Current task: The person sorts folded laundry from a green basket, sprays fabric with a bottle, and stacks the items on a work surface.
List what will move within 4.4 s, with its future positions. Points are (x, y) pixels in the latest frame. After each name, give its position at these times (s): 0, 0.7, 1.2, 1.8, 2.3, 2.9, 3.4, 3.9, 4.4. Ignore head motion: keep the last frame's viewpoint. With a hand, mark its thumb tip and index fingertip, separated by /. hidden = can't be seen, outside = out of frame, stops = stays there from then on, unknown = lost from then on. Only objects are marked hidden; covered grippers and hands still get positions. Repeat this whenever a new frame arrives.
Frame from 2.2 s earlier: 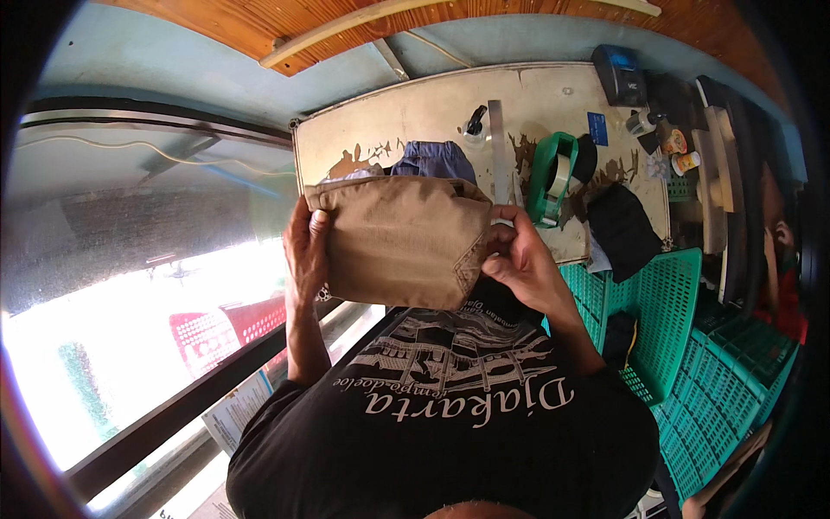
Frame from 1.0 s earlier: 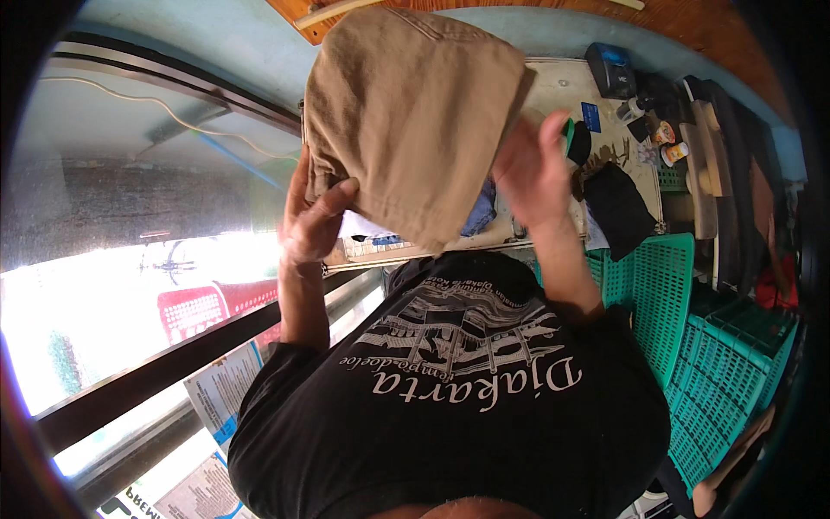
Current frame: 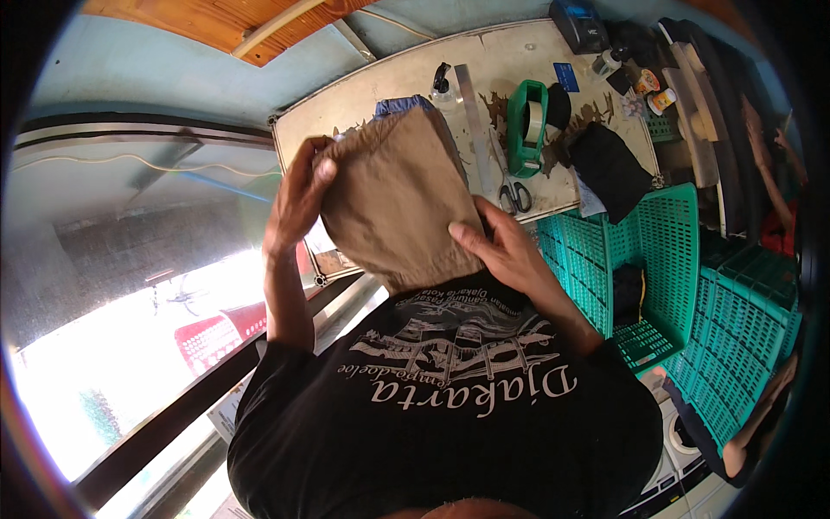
folded brown shorts: (399, 201) (398, 172) (402, 171) stops
left hand: (343, 162)/(334, 146) (360, 129)/(346, 126) (362, 131)/(344, 120) (349, 119)/(338, 118) (355, 117)/(343, 95) (418, 109)/(412, 82) (450, 173)/(435, 110) (451, 164)/(429, 99) (437, 151)/(414, 91)
right hand: (453, 230)/(456, 211) (444, 197)/(467, 183) (454, 207)/(477, 195) (470, 208)/(478, 213) (460, 215)/(472, 220) (456, 221)/(482, 216) (450, 222)/(469, 211) (507, 185)/(514, 182) (533, 235)/(542, 236)

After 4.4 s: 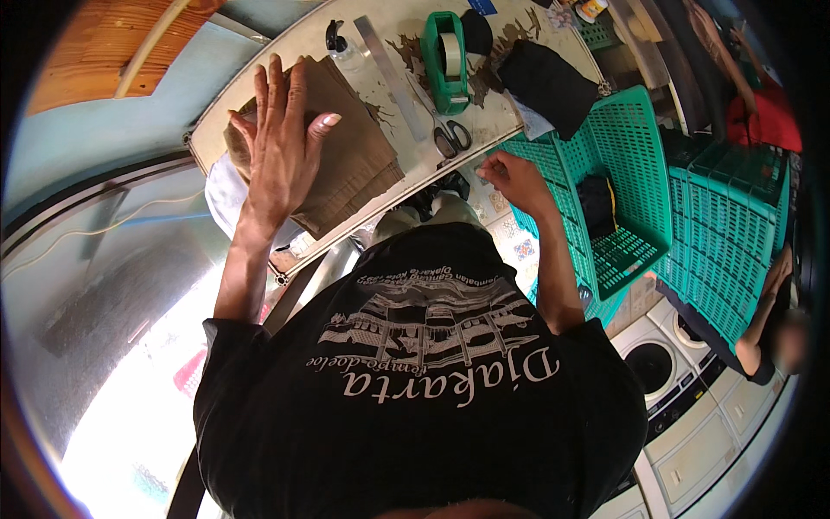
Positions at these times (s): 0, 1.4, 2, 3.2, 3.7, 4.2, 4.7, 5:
clear spray bottle with black trigger: (341, 45) (372, 45) (329, 253) (407, 162) (349, 198) (358, 247) (306, 227) (386, 21)
left hand: (341, 116)/(301, 61) (219, 280)/(209, 271) (198, 194)/(195, 185) (212, 172)/(208, 165) (231, 152)/(214, 142) (195, 165)/(174, 158) (189, 246)/(186, 238) (184, 271)/(182, 261)
right hand: (479, 172)/(490, 170) outside (363, 166)/(345, 158) (410, 63)/(408, 76) (351, 96)/(353, 109) (367, 164)/(364, 156) (301, 146)/(313, 136) outside

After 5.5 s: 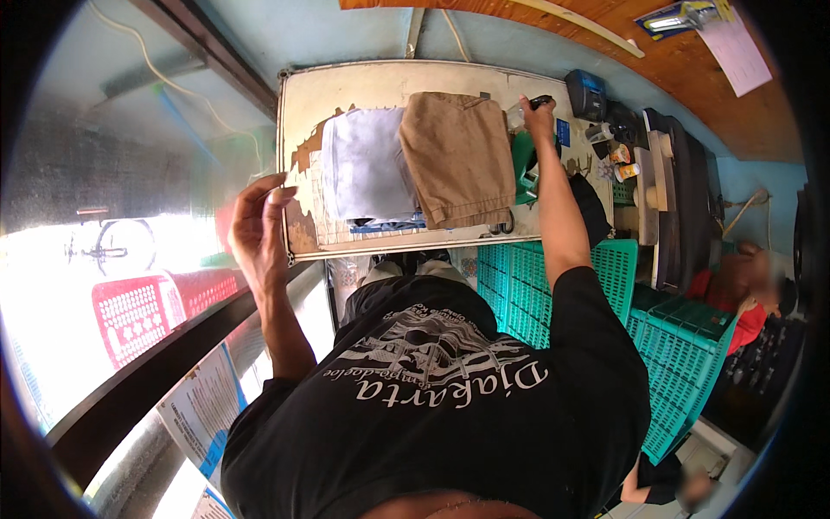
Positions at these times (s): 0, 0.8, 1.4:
left hand: (277, 191)/(275, 177) (536, 337)/(562, 314) (560, 304)/(565, 293)
right hand: (515, 96)/(548, 99) (484, 328)/(487, 326) (551, 330)/(547, 329)

